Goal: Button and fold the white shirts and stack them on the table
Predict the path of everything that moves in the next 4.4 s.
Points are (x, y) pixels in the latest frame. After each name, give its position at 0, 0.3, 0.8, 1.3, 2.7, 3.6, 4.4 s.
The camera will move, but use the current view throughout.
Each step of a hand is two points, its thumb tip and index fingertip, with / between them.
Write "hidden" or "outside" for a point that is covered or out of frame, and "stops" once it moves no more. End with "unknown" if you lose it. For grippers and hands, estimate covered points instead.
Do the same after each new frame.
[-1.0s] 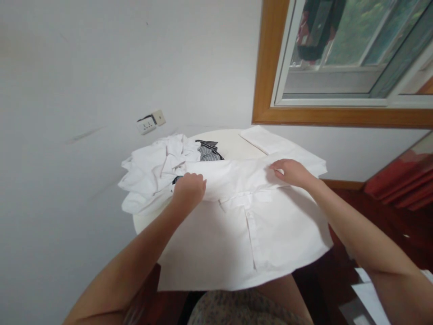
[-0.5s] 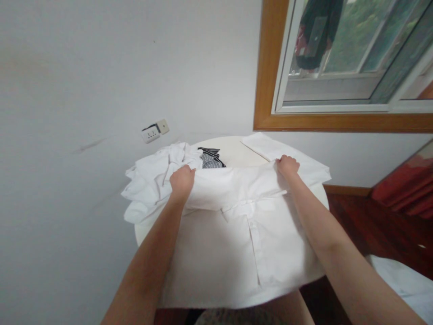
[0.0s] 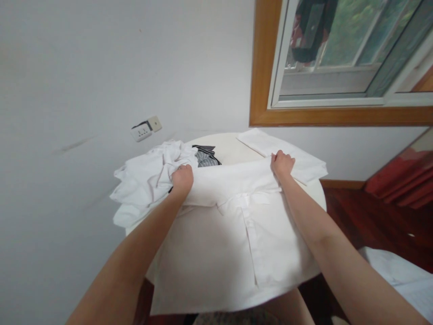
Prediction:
left hand: (187, 170)/(187, 171) (187, 171)/(187, 171) (228, 179)/(227, 170) (211, 179)/(209, 170) (218, 196)/(221, 188) (217, 271)/(219, 238) (174, 282)/(199, 273)
right hand: (275, 155)/(278, 156) (275, 157)/(279, 158) (231, 178)/(229, 170) (252, 167)/(255, 161) (257, 191)/(253, 184) (292, 274)/(274, 247) (326, 281)/(291, 260)

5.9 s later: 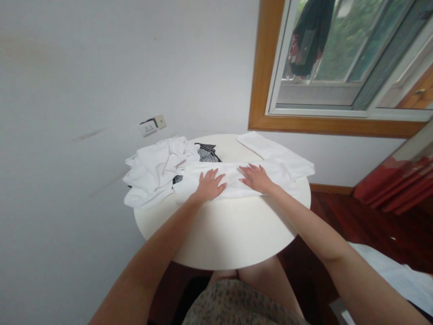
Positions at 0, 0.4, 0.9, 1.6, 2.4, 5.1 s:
white shirt: (233, 181) (234, 181) (234, 180) (234, 181) (248, 186) (276, 149)
left hand: (225, 183)/(224, 175) (214, 181)/(210, 172) (189, 175)/(182, 168) (194, 179)/(188, 175) (203, 184)/(200, 182) (269, 158)/(265, 152)
right hand: (245, 178)/(241, 169) (253, 177)/(255, 170) (279, 170)/(283, 163) (277, 170)/(282, 169) (299, 162)/(297, 160) unknown

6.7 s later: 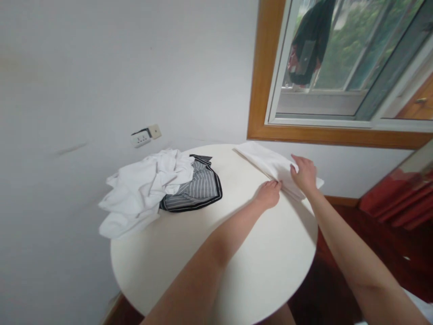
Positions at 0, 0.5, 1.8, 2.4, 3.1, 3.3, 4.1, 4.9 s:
white shirt: (152, 176) (152, 176) (231, 203) (228, 210) (234, 217) (235, 216) (233, 222) (228, 222)
left hand: (278, 191)/(282, 181) (210, 172)/(210, 159) (220, 195)/(223, 182) (216, 196)/(218, 192) (210, 189)/(205, 199) (218, 190)/(217, 187) (215, 188)/(215, 190) (208, 188)/(202, 197)
right hand: (292, 166)/(292, 156) (266, 178)/(268, 171) (245, 187)/(245, 176) (245, 192)/(244, 190) (257, 195)/(263, 201) (262, 178)/(268, 189) (261, 180)/(255, 174) (268, 175)/(262, 168)

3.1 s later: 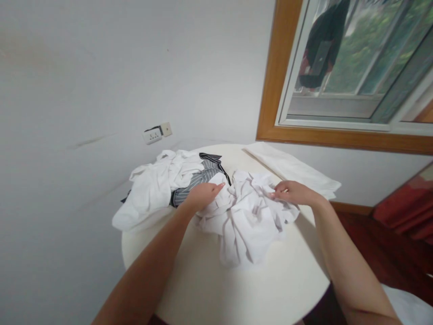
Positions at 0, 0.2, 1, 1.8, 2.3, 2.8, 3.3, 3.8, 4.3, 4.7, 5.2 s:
white shirt: (247, 217) (247, 215) (246, 221) (242, 221) (241, 223) (237, 219) (241, 217) (244, 226) (245, 231) (243, 229) (243, 228)
left hand: (224, 185)/(217, 196) (231, 187)/(229, 185) (229, 185)/(227, 187) (222, 184)/(214, 193) (223, 184)/(225, 187) (210, 185)/(201, 183) (203, 175)/(197, 173) (217, 184)/(216, 181) (222, 194)/(220, 196) (227, 191)/(224, 179) (224, 191)/(228, 189)
right hand: (273, 194)/(279, 201) (277, 177)/(283, 189) (277, 179)/(269, 172) (285, 173)/(279, 166) (271, 184)/(267, 177) (277, 184)/(278, 187) (297, 167)/(297, 171) (274, 191)/(284, 197) (261, 187)/(263, 189) (264, 182)/(262, 180) (262, 185)/(256, 172)

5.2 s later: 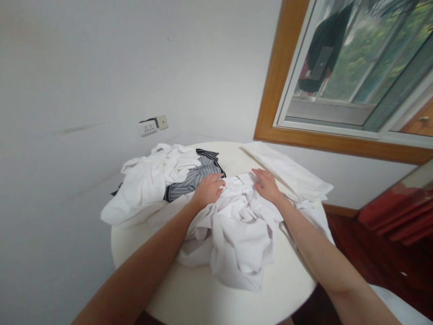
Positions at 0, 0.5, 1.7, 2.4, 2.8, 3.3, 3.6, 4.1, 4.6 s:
white shirt: (237, 226) (237, 226) (237, 228) (237, 227) (237, 226) (237, 228) (238, 227) (237, 207) (238, 210)
left hand: (220, 189)/(224, 187) (220, 191)/(227, 188) (224, 183)/(219, 193) (216, 185)/(222, 185) (212, 182)/(215, 175) (215, 185)/(215, 186) (214, 183)/(218, 180) (225, 162)/(223, 152) (227, 189)/(224, 181)
right hand: (258, 185)/(252, 171) (260, 182)/(254, 176) (256, 180)/(258, 180) (263, 174)/(264, 176) (263, 171)/(264, 173) (253, 180)/(256, 176) (251, 180)/(257, 170) (247, 163)/(253, 151) (257, 195)/(254, 183)

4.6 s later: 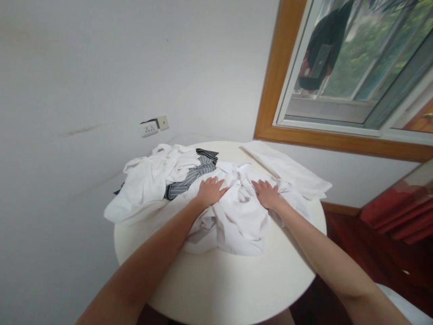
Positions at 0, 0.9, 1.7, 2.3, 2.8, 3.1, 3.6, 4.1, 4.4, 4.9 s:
white shirt: (237, 208) (236, 241) (225, 223) (232, 211) (234, 219) (233, 221) (231, 217) stops
left hand: (227, 187)/(223, 180) (211, 200)/(208, 196) (197, 174)/(190, 171) (206, 174)/(207, 172) (237, 205)/(235, 198) (229, 206)/(230, 203) (235, 174)/(235, 177) (231, 177)/(225, 173) (223, 169)/(217, 172) (227, 173)/(222, 172)
right hand: (256, 193)/(253, 182) (268, 204)/(265, 198) (279, 176)/(279, 174) (264, 174)/(264, 173) (246, 192)/(247, 193) (247, 189)/(247, 190) (244, 189)/(242, 188) (243, 196)/(242, 194) (251, 174)/(251, 179) (243, 164)/(247, 168)

